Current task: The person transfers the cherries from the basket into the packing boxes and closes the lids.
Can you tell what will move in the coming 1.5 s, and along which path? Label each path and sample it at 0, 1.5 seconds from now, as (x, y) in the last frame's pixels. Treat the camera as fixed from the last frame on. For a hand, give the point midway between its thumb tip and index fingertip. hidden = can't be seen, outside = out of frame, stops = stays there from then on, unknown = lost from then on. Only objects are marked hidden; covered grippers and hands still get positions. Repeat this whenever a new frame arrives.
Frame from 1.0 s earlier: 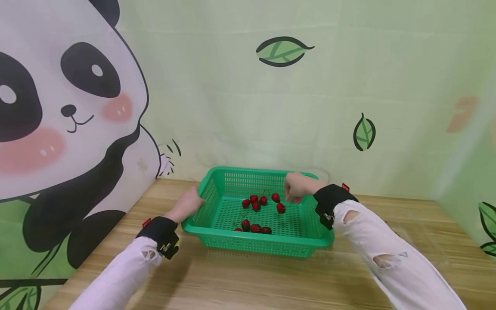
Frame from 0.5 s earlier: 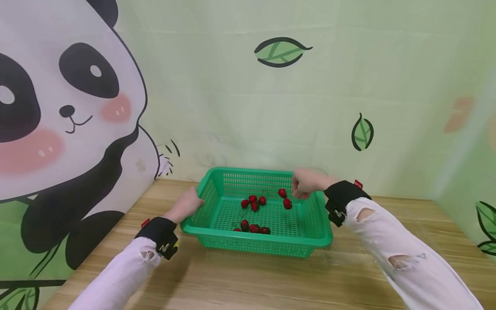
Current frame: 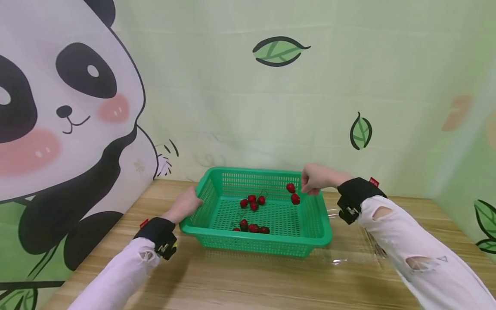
pair of red cherries: (293, 194) (335, 184)
right hand: (297, 190) (336, 182)

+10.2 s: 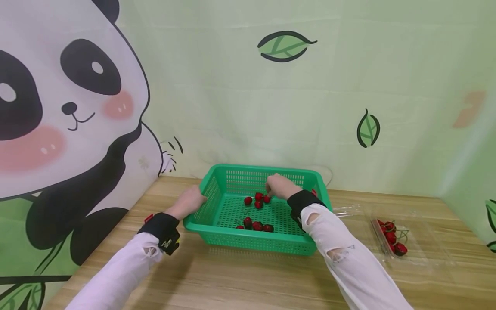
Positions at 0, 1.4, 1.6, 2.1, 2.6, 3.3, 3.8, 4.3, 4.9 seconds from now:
pair of red cherries: (263, 198) (265, 200) (267, 199) (270, 197) (271, 197) (275, 198) (276, 197) (279, 197) (285, 197)
right hand: (264, 192) (268, 186) (270, 185) (273, 184) (274, 184) (278, 187) (279, 186) (281, 185) (288, 186)

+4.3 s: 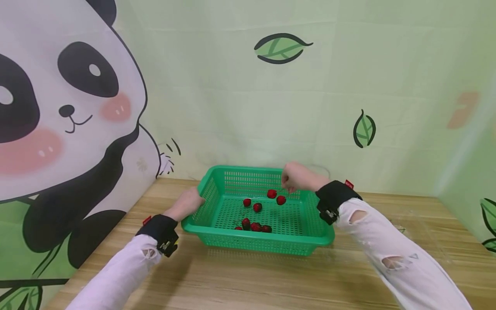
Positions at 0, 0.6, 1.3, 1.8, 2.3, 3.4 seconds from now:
pair of red cherries: (277, 197) (283, 197) (293, 198) (302, 197) (312, 194) (340, 191)
right hand: (279, 185) (286, 186) (297, 187) (305, 186) (316, 183) (344, 182)

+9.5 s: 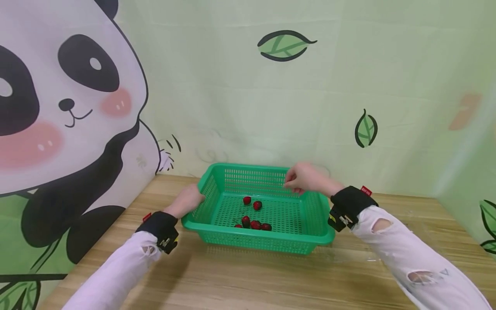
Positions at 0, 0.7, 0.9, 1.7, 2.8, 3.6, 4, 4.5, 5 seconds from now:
pair of dark red cherries: (260, 226) (260, 226) (260, 226) (260, 226) (270, 226) stops
right hand: (280, 186) (261, 203) (258, 209) (253, 221) (257, 222) (261, 215) (262, 216) (262, 210) (264, 212)

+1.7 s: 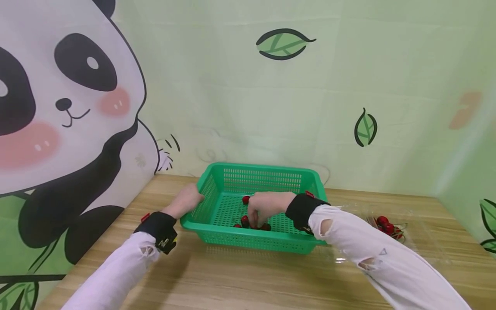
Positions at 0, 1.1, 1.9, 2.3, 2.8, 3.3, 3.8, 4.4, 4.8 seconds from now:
pair of dark red cherries: (262, 226) (269, 225) (272, 226) (271, 226) (270, 227) (270, 226) (272, 218) (275, 212) (277, 208)
right hand: (252, 220) (256, 222) (260, 215) (261, 215) (262, 210) (264, 212) (266, 203) (269, 202) (272, 199)

